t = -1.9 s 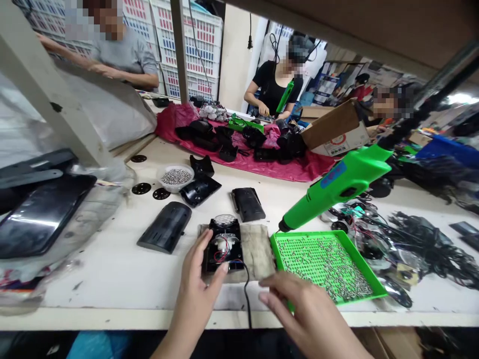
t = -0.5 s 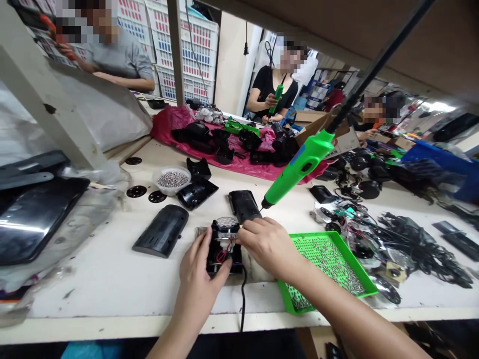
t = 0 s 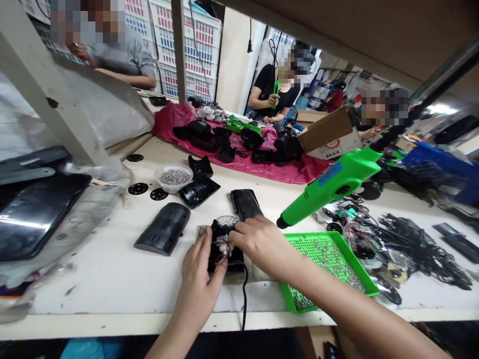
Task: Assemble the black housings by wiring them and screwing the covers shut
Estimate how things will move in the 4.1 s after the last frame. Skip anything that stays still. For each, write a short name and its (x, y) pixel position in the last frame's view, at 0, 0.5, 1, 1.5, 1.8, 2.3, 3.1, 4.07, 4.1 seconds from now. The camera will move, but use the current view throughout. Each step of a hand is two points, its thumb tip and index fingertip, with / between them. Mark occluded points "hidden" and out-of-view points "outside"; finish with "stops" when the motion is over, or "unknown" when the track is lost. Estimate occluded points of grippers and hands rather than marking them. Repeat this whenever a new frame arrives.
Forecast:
right hand: (238, 238)/(238, 246) (238, 238)/(239, 244) (239, 241)/(241, 248) (259, 242)/(254, 242) (262, 261)/(256, 262) (246, 275)/(240, 264) (230, 256)/(223, 257) (234, 271)/(225, 275) (233, 273)/(227, 278)

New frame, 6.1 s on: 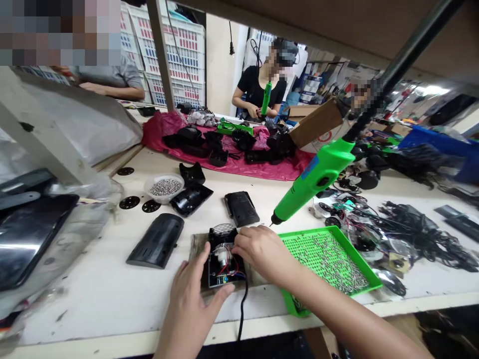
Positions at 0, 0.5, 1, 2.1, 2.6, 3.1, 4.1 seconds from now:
left hand: (223, 276)/(208, 245) (226, 278)/(208, 246) (214, 268)/(206, 244) unknown
right hand: (233, 247)/(239, 251) (235, 249)/(240, 253) (240, 248)/(243, 250) (236, 248)/(236, 254) (239, 249)/(241, 252) (232, 306)/(237, 275) (259, 285)/(251, 265)

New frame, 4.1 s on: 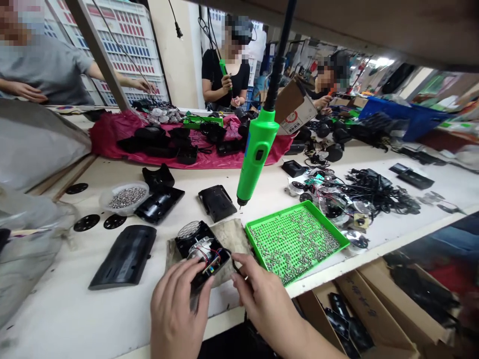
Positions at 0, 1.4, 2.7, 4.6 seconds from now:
left hand: (210, 277)/(204, 262) (208, 285)/(211, 272) (205, 282)/(213, 272) (209, 294)/(217, 276)
right hand: (237, 275)/(228, 258) (227, 263)/(223, 267) (205, 237)/(207, 237) unknown

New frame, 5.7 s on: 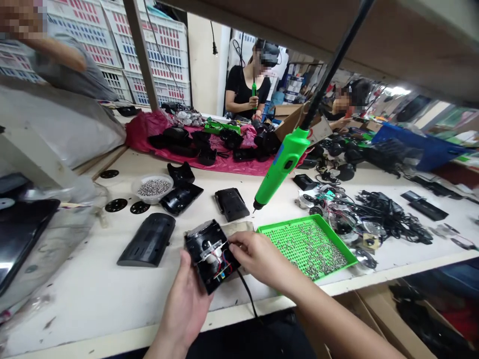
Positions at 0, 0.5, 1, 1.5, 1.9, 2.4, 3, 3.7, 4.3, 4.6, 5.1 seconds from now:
black housing with motor, wires and cord: (212, 255) (202, 257) (200, 258) (195, 261) (197, 264) (214, 261) (214, 261) (199, 257) (225, 277) (229, 282) (232, 287)
black curved cover with bracket: (231, 204) (230, 202) (230, 246) (208, 252) (211, 255) (219, 252) (215, 252) (199, 250) (224, 271) (230, 276) (232, 282)
left hand: (185, 246)/(204, 237) (176, 257)/(188, 238) (168, 257)/(197, 240) (163, 262)/(197, 240) (183, 263)/(203, 237) (228, 258)/(209, 240) (223, 245)/(209, 236) (201, 246)/(202, 240) (234, 275)/(214, 247) (238, 272)/(223, 250) (237, 276)/(226, 251)
right hand: (233, 242)/(225, 244) (232, 217)/(237, 194) (238, 280)/(247, 233) (218, 283)/(226, 238) (220, 288)/(226, 241) (232, 278)/(234, 240) (213, 293)/(229, 241) (237, 275)/(236, 284) (240, 257)/(230, 235) (242, 251)/(230, 234) (235, 247)/(228, 236)

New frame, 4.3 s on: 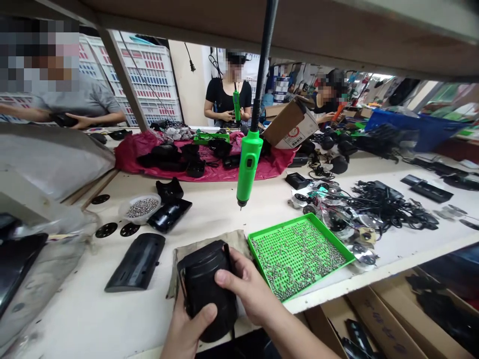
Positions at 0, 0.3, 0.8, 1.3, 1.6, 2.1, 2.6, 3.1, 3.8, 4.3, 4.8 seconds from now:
black housing with motor, wires and cord: (207, 295) (211, 301) (215, 305) (203, 295) (200, 291) (206, 294) (209, 291) (213, 292) (208, 293) (204, 289) (206, 289)
black curved cover with bracket: (207, 288) (213, 293) (215, 299) (203, 289) (201, 285) (206, 288) (211, 285) (214, 285) (209, 287) (205, 281) (207, 281)
green electric screwdriver: (249, 168) (249, 168) (249, 168) (249, 182) (259, 194) (276, 203) (289, 217) hidden (222, 248) (335, 287) (310, 270)
left hand: (214, 293)/(202, 263) (218, 289)/(210, 265) (217, 293)/(214, 266) (198, 281)/(195, 263) (196, 277)/(195, 265) (206, 276)/(201, 263) (211, 273)/(205, 262) (215, 276)/(209, 263) (213, 275)/(206, 259) (206, 270)/(203, 259) (210, 270)/(203, 257)
right hand: (215, 274)/(212, 249) (218, 267)/(214, 248) (212, 264)/(212, 250) (270, 179)/(239, 176) (265, 194)/(240, 191) (281, 222)/(249, 198) (291, 245)/(244, 217) unknown

